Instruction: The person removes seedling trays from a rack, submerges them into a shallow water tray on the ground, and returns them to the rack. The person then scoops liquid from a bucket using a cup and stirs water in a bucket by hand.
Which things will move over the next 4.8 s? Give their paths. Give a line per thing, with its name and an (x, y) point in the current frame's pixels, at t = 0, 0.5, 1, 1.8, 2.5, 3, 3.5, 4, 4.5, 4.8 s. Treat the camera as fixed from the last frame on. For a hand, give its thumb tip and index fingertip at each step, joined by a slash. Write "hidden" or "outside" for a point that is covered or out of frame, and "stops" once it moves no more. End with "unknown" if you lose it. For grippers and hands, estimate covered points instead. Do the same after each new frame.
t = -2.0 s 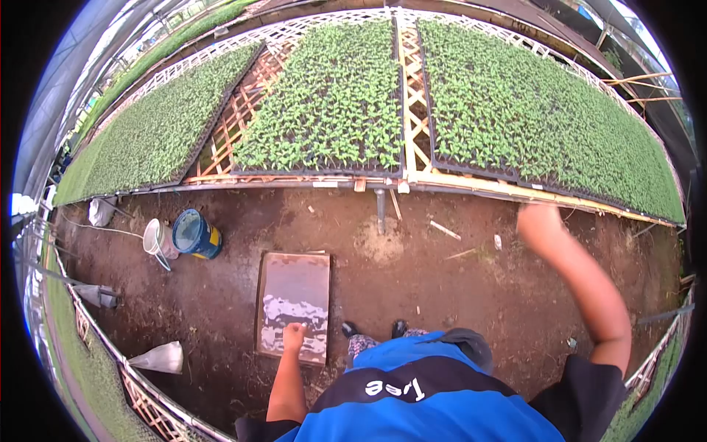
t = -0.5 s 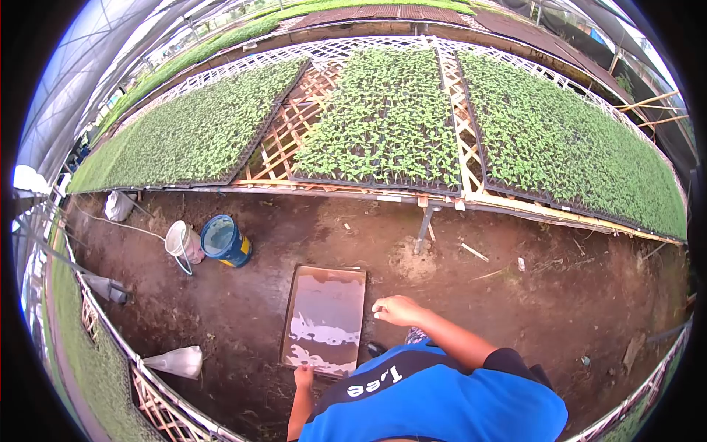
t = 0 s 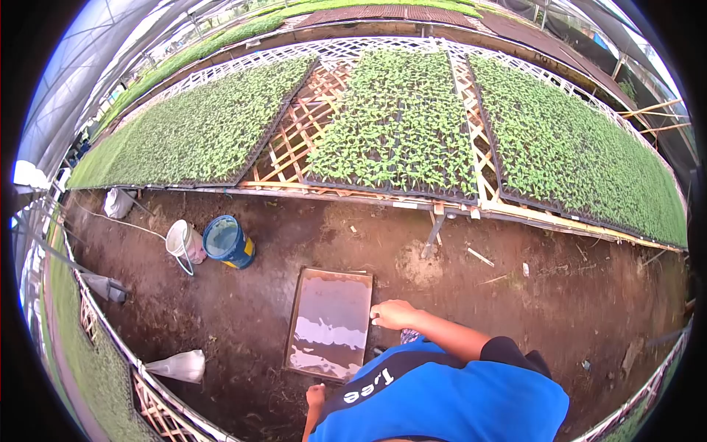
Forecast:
left hand: (323, 384)/(322, 388) (315, 368)/(316, 371) (322, 370)/(323, 373) (323, 370)/(321, 374) (325, 380)/(325, 383) (341, 340)/(343, 334) (344, 347)/(345, 341) (333, 359)/(332, 358) (303, 355)/(303, 356) (319, 377)/(319, 380)
right hand: (376, 323)/(376, 317) (369, 306)/(368, 301) (383, 298)/(383, 293) (392, 306)/(399, 305) (393, 317)/(394, 309) (489, 338)/(483, 337) (421, 328)/(418, 327) (362, 311)/(358, 307) (336, 261)/(331, 257) (326, 254)/(322, 253)

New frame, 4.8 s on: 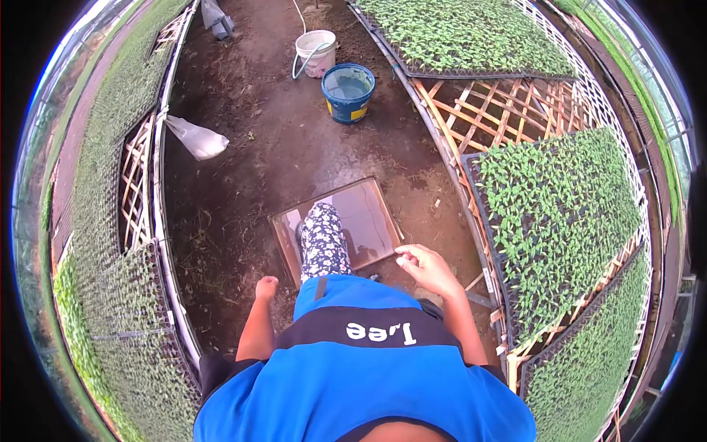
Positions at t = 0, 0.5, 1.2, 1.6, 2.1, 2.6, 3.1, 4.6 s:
black seedling tray: (447, 50) (447, 50) (447, 50) (454, 43) (460, 40) (448, 79) (456, 60) (335, 235)
left hand: (277, 281)/(275, 281) (266, 219)/(266, 221) (237, 98)/(238, 101) (293, 57)/(293, 59) outside (470, 51)/(471, 55) (480, 31)/(481, 29) (374, 214)/(376, 210)
right hand: (402, 262)/(401, 252) (369, 147)/(368, 144) (395, 48)/(392, 53) (415, 34)/(408, 39) (454, 41)/(449, 44) (443, 71)/(442, 70) (438, 64)/(436, 64) (291, 250)/(288, 249)

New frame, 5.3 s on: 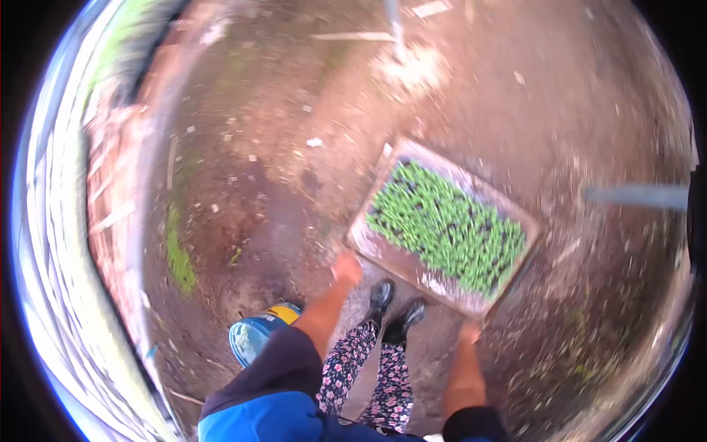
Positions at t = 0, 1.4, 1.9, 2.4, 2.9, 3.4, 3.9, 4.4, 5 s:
left hand: (355, 263)/(352, 251) outside/(236, 427) unknown

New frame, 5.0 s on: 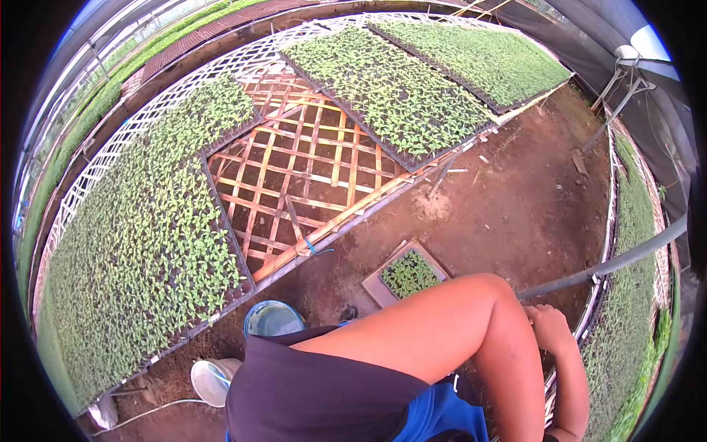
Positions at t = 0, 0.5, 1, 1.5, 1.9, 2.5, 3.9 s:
black seedling tray: (412, 278) (412, 278) (412, 278) (412, 278) (412, 278) (412, 278) (467, 277)
left hand: outside (423, 288)/(437, 285) (371, 268)/(379, 266) (384, 293)/(391, 293) (396, 301)/(398, 301) (385, 257)/(382, 258) (431, 233)/(424, 231)
right hand: (523, 325)/(526, 312) (415, 335)/(414, 331) (400, 339)/(396, 339) (404, 360)/(400, 360) (408, 348)/(409, 348) (446, 329)/(445, 329) (518, 331)/(518, 330)

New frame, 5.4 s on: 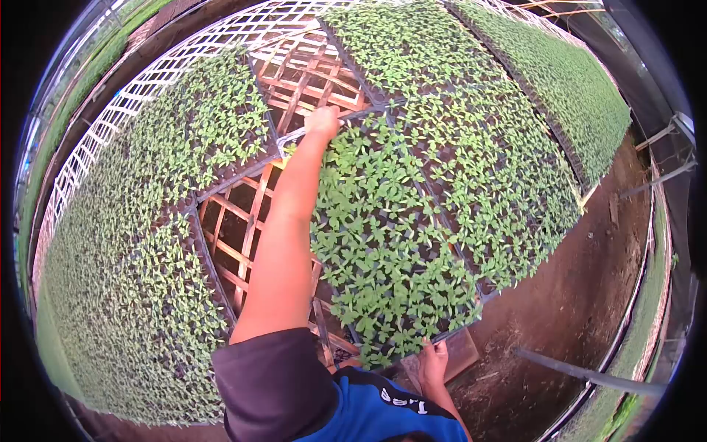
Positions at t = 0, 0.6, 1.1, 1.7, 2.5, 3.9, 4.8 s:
black seedling tray: (387, 243) (374, 229) (383, 244) (376, 247) (350, 154) (301, 70) (362, 93)
left hand: (339, 120)/(333, 116) (311, 257)/(310, 247) (337, 273)/(332, 278) (325, 272)/(320, 279) (315, 189)/(309, 199) (251, 81)/(251, 77) (250, 248)/(248, 240)
right hand: (427, 341)/(429, 340) (497, 334)/(501, 326) (502, 338)/(504, 330) (441, 249)/(441, 249) (420, 153)/(423, 149) (346, 102)/(346, 104) (287, 160)/(284, 164)

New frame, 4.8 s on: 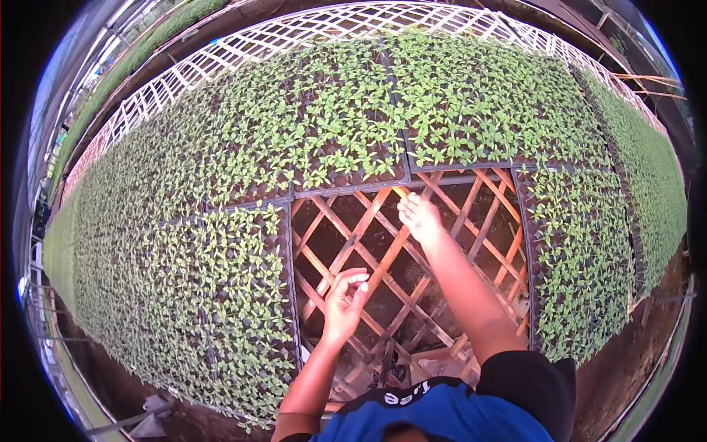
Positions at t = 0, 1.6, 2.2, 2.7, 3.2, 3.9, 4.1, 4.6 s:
black seedling tray: (348, 116) (579, 340) outside (452, 435) (459, 395) (453, 384) stops
left hand: (366, 287)/(367, 278) (376, 293)/(409, 281) outside (452, 415)/(452, 411) (458, 364)/(458, 362) (447, 397)/(447, 390) (467, 430)/(465, 427) outside

